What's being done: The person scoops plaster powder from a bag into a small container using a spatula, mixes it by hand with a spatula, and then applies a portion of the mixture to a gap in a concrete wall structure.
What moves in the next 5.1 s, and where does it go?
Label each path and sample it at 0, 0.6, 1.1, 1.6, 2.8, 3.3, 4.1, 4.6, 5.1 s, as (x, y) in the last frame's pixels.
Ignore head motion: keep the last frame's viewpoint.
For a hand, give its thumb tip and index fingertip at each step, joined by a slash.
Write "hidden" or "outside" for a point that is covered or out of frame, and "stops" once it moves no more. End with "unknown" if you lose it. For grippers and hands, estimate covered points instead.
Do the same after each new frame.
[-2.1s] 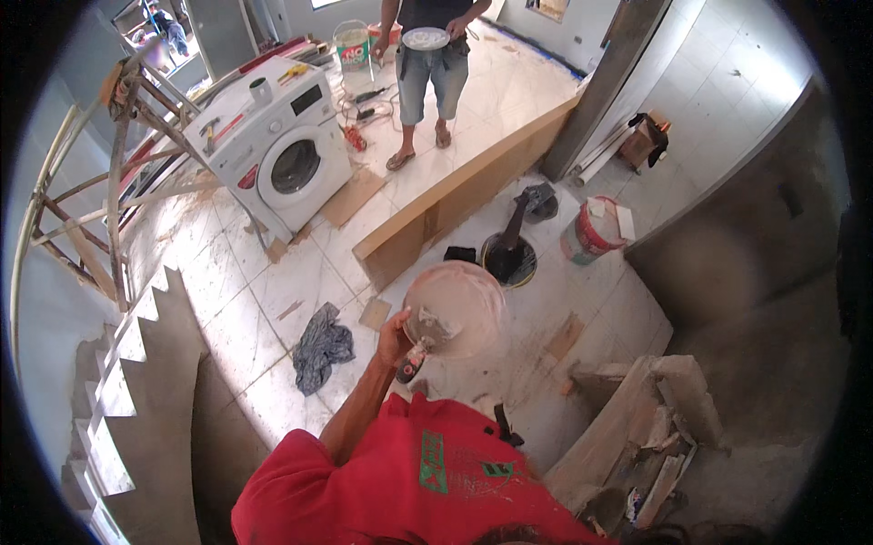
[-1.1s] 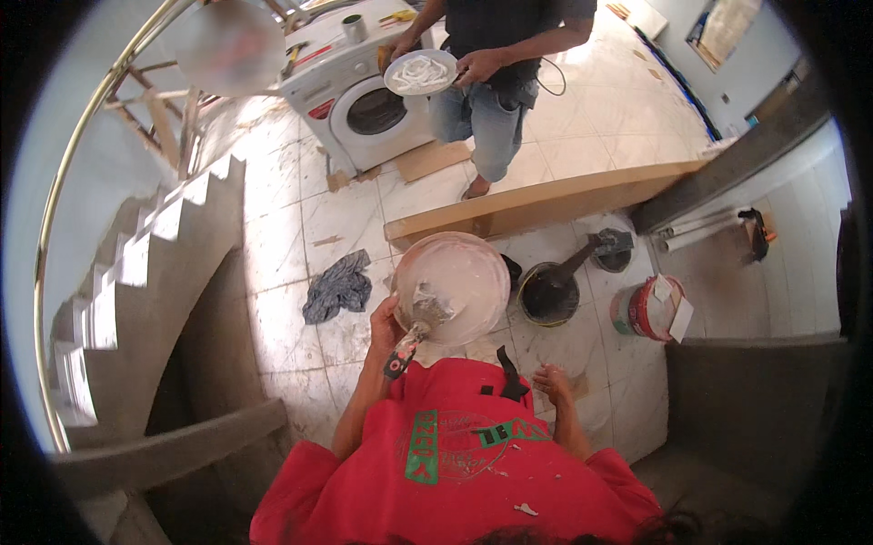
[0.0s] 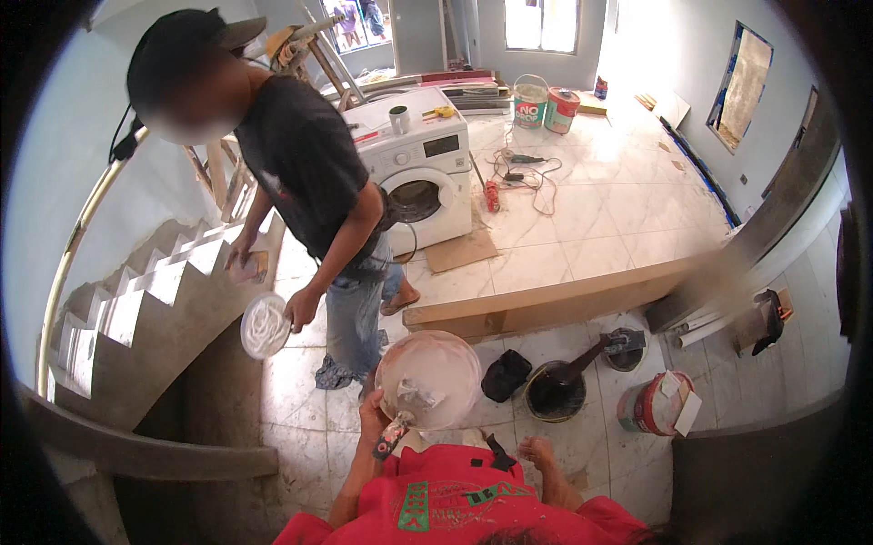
round plastic mixing bowl: (428, 380) (404, 373) (381, 361) (325, 314) (361, 294) (456, 260) (606, 240) (664, 232) (702, 221)
wide metal spatula with black and red handle: (404, 416) (387, 414) (376, 405) (321, 354) (324, 304) (418, 263) (583, 235) (646, 225) (690, 217)
left hand: (380, 389)/(399, 380) (356, 392)/(373, 378) (343, 393)/(355, 375) (291, 335)/(304, 320) (322, 273)/(346, 280) (421, 235)/(438, 242) (591, 212)/(597, 226) (651, 206)/(656, 218) (693, 201)/(695, 209)
right hand: (528, 438)/(522, 440) (517, 421)/(512, 423) (514, 388)/(510, 390) (502, 371)/(499, 373) (393, 452)/(391, 448) (491, 378)/(491, 377) (571, 360)/(569, 361) (580, 350)/(575, 352) (658, 330)/(656, 332)

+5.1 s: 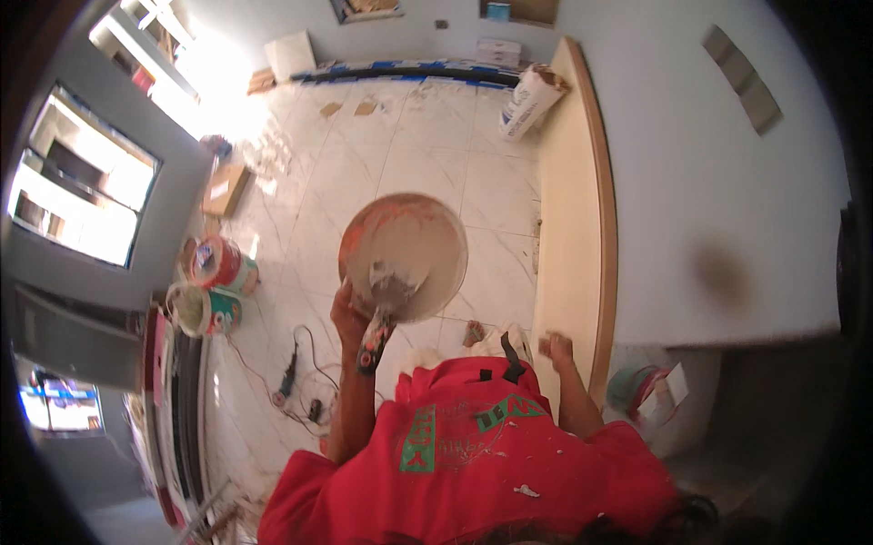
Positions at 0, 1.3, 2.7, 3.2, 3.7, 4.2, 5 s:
round plastic mixing bowl: (402, 258) (455, 42) (512, 0) outside outside outside (535, 1)
wide metal spatula with black and red handle: (385, 311) (443, 59) outside (530, 2) outside stops
left hand: (346, 282)/(369, 265) (424, 47)/(439, 45) outside/(504, 1) unknown
right hand: (546, 337)/(545, 335) (443, 39)/(460, 41) (521, 1)/(528, 4) (528, 4)/(536, 6) outside/(548, 4) outside outside

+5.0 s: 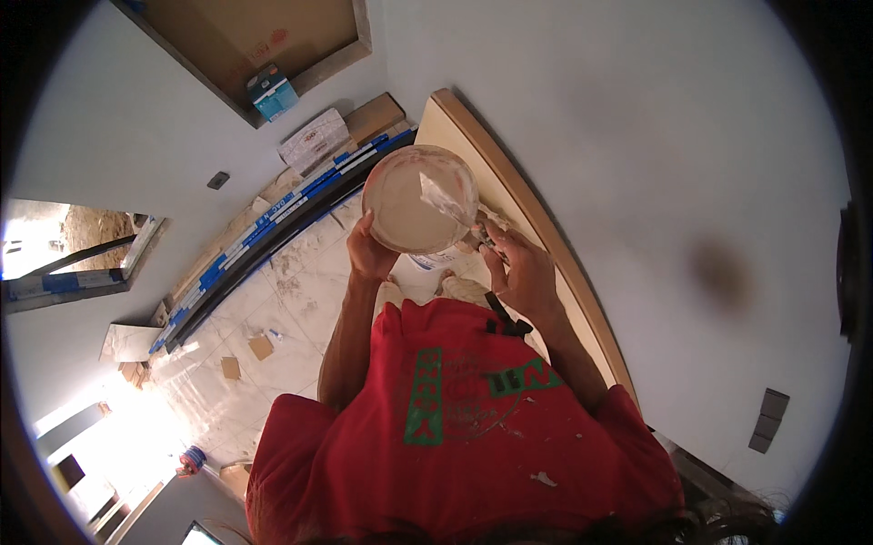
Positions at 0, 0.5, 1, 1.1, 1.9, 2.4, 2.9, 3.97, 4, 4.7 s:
round plastic mixing bowl: (420, 199) (391, 196) (347, 210) (348, 214) (354, 229) (357, 222) (365, 228) (371, 221) (371, 221) (390, 209)
wide metal spatula with black and red handle: (467, 223) (513, 201) (467, 226) (457, 222) hidden hidden (448, 233) (462, 232) (463, 231) (482, 224)
left hand: (367, 211)/(392, 191) (342, 215)/(368, 194) (302, 226)/(319, 206) (303, 226)/(319, 208) (307, 235)/(324, 222) (310, 231)/(327, 215) (314, 236)/(334, 219) (321, 228)/(339, 213) (321, 227)/(340, 212) (346, 217)/(364, 204)
right hand: (487, 251)/(490, 221) (528, 230)/(521, 222) (475, 240)/(476, 230) (467, 237)/(471, 229) (458, 234)/(460, 233) (450, 236)/(459, 236) (448, 234)/(449, 232) (472, 234)/(470, 241) (472, 235)/(471, 242) (494, 234)/(484, 236)

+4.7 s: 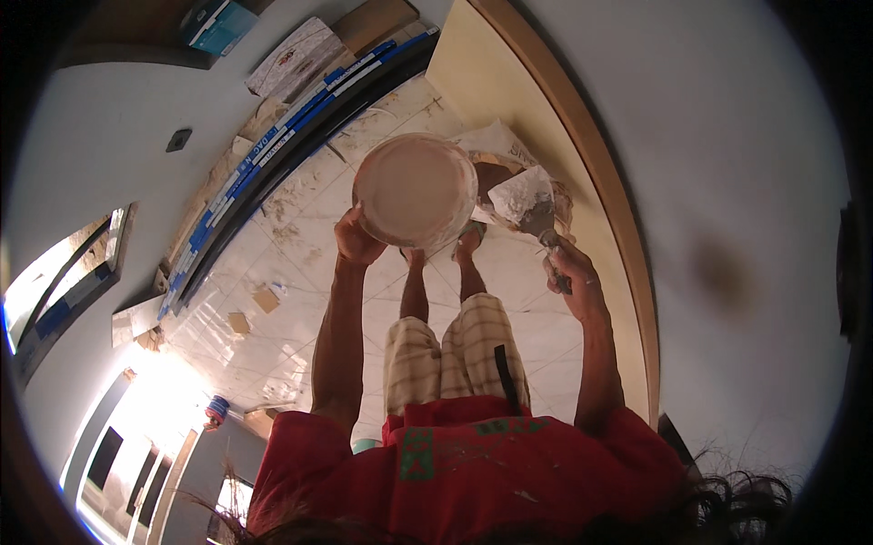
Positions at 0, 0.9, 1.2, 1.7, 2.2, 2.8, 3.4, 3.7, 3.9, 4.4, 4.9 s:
round plastic mixing bowl: (415, 191) (437, 180) (430, 183) (379, 198) (361, 216) (375, 213) (384, 217) (386, 207) (383, 197) (396, 185) (421, 177)
wide metal spatula with black and red handle: (540, 226) (480, 199) (504, 208) (530, 207) hidden hidden hidden (492, 203) (500, 207) (525, 223) (536, 231)
left hand: (354, 208)/(379, 180) (378, 198)/(408, 176) (373, 200)/(402, 179) (322, 225)/(348, 197) (305, 244)/(326, 214) (318, 240)/(333, 208) (324, 238)/(344, 206) (319, 234)/(341, 198) (316, 227)/(338, 190) (335, 206)/(362, 178) (364, 197)/(391, 174)
right hand: (557, 247)/(541, 240) (506, 233)/(503, 208) (518, 241)/(514, 222) (542, 234)/(547, 219) (482, 188)/(486, 187) (484, 182)/(484, 185) (496, 189)/(490, 195) (496, 190)/(491, 201) (509, 201)/(508, 210) (536, 232)/(538, 243) (558, 254)/(539, 248)

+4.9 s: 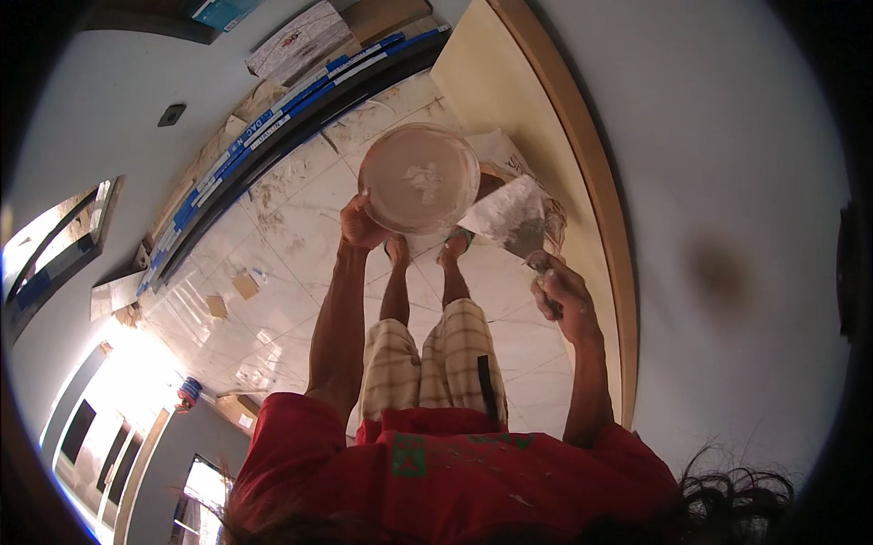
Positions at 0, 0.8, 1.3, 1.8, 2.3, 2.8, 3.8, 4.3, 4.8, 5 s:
round plastic mixing bowl: (419, 178) (425, 182) (406, 181) (376, 188) (381, 193) (398, 194) (398, 193) (411, 195) (424, 197) (426, 198)
wide metal spatula with black and red handle: (528, 244) (463, 213) (538, 227) hidden hidden hidden (512, 233) (522, 238) (471, 213) (468, 209)
left hand: (361, 192)/(389, 172) (364, 192)/(395, 176) (343, 195)/(374, 171) (314, 209)/(343, 182) (320, 208)/(346, 180) (337, 209)/(358, 177) (339, 209)/(369, 186) unknown
right hand: (548, 268)/(529, 261) (480, 249)/(482, 220) (543, 258)/(544, 241) (495, 205)/(503, 199) (483, 196)/(489, 197) (498, 196)/(504, 197) (523, 245)/(516, 250) (534, 262)/(525, 253) (490, 247)/(493, 218) (485, 250)/(489, 216)

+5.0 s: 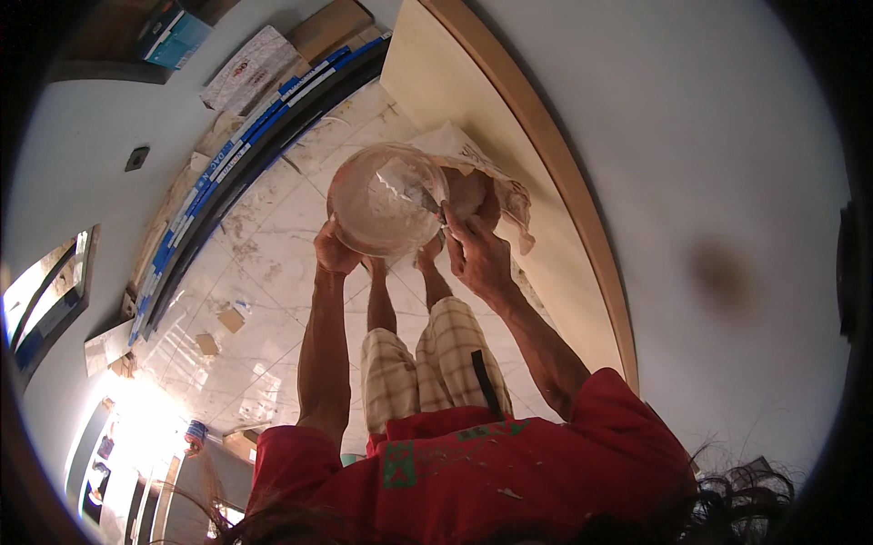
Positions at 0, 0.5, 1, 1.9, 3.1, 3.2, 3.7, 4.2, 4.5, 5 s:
round plastic mixing bowl: (387, 199) (374, 197) (340, 201) (331, 215) (349, 214) (352, 214) (364, 205) (384, 204) (389, 210) (379, 211)
wide metal spatula with black and red handle: (427, 200) (477, 201) (469, 201) hidden (465, 210) (468, 214) (486, 229) (417, 216) (406, 214) (407, 218)
left hand: (329, 217)/(358, 197) (320, 222)/(345, 195) (289, 234)/(311, 205) (281, 251)/(300, 218) (297, 252)/(319, 217) (299, 249)/(321, 217) (313, 235)/(338, 207) (332, 235)/(355, 209) (338, 238)/(363, 211) (327, 247)/(352, 212)
right hand: (451, 238)/(448, 203) (485, 234)/(479, 214) (480, 218)/(487, 207) (449, 186)/(446, 185) (477, 212)/(482, 220) (483, 220)/(488, 228) (504, 243)/(498, 249) (436, 247)/(444, 221) (432, 251)/(430, 224) (445, 250)/(430, 216)

